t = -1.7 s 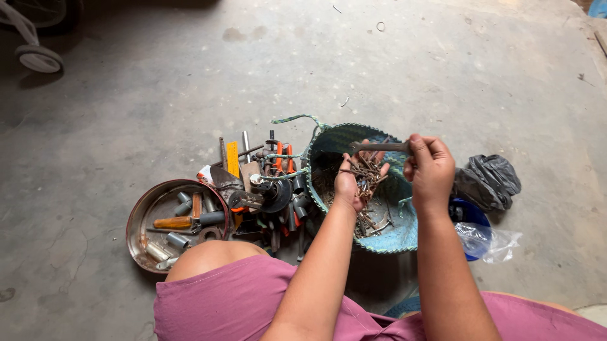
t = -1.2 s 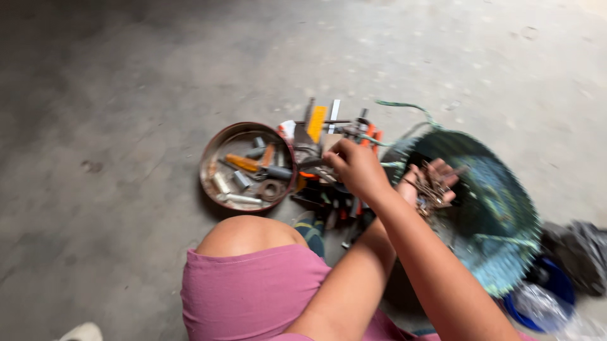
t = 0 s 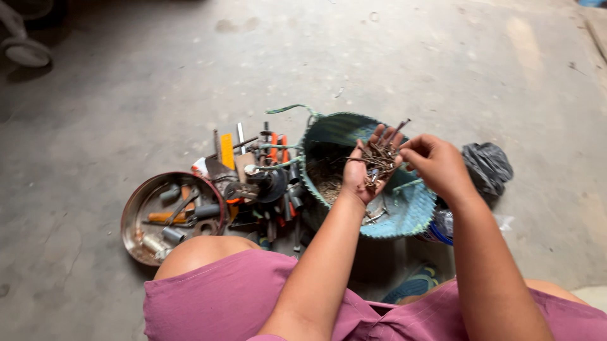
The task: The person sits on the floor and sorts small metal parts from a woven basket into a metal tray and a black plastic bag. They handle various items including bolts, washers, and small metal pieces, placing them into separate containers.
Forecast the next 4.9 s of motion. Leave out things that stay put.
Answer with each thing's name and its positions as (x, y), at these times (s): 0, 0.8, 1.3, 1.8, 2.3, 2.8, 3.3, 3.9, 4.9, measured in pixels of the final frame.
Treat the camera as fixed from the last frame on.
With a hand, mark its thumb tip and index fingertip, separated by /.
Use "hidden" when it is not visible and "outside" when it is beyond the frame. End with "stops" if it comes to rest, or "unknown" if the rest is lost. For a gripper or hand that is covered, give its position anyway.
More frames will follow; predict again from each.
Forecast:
handful of rusty nails and small metal parts: (377, 160) (395, 173) (402, 175) (408, 177) (405, 178) (399, 176) (406, 173) (404, 172) (406, 180)
thin pale pink strip: (396, 131) (443, 150) (473, 163) hidden hidden hidden hidden hidden hidden
left hand: (359, 138)/(382, 127) (380, 152)/(407, 142) (388, 153)/(414, 143) (396, 155)/(423, 150) (393, 153)/(421, 148) (388, 152)/(417, 144) (391, 152)/(418, 144) (389, 149)/(418, 141) (401, 157)/(429, 153)
right hand: (403, 152)/(404, 151) (461, 146)/(451, 142) (490, 155)/(487, 154) (482, 144)/(474, 145) (499, 153)/(498, 153) (421, 194)/(412, 183) (468, 155)/(471, 141) (437, 181)/(436, 175) (432, 186)/(431, 173)

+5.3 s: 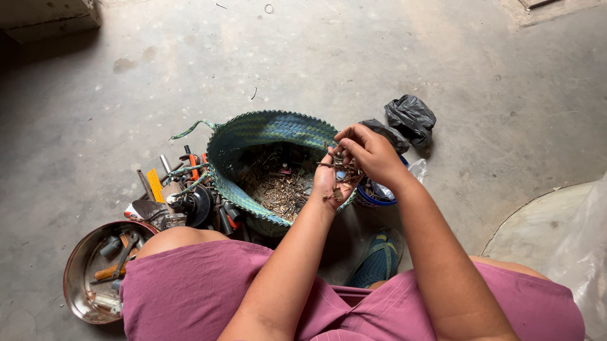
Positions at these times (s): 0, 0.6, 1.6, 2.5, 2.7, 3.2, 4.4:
small flat metal piece with ring end: hidden hidden hidden hidden (366, 144) (383, 143) (386, 137)
left hand: (328, 150)/(345, 148) (326, 146)/(349, 135) (337, 147)/(360, 145) (332, 144)/(360, 136) (330, 145)/(356, 136) stops
right hand: (343, 142)/(338, 142) (385, 125)/(377, 124) (354, 145)/(356, 144) (371, 137)/(369, 133) (375, 144)/(373, 142) (393, 141)/(392, 138) (396, 123)/(397, 122)

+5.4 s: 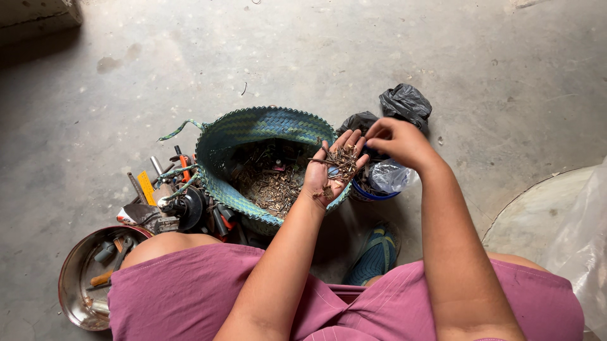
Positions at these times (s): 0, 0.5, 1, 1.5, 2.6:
handful of rusty nails and small metal parts: (342, 162) (342, 162) (339, 165) (343, 164) (334, 172)
left hand: (323, 140)/(350, 131) (322, 139)/(350, 129) (321, 141)/(349, 129) (325, 144)/(350, 130) (322, 147)/(339, 142)
right hand: (370, 145)/(369, 139) (359, 134)/(359, 134) (344, 167)/(349, 163) (393, 137)/(400, 134) (324, 164)/(330, 157)

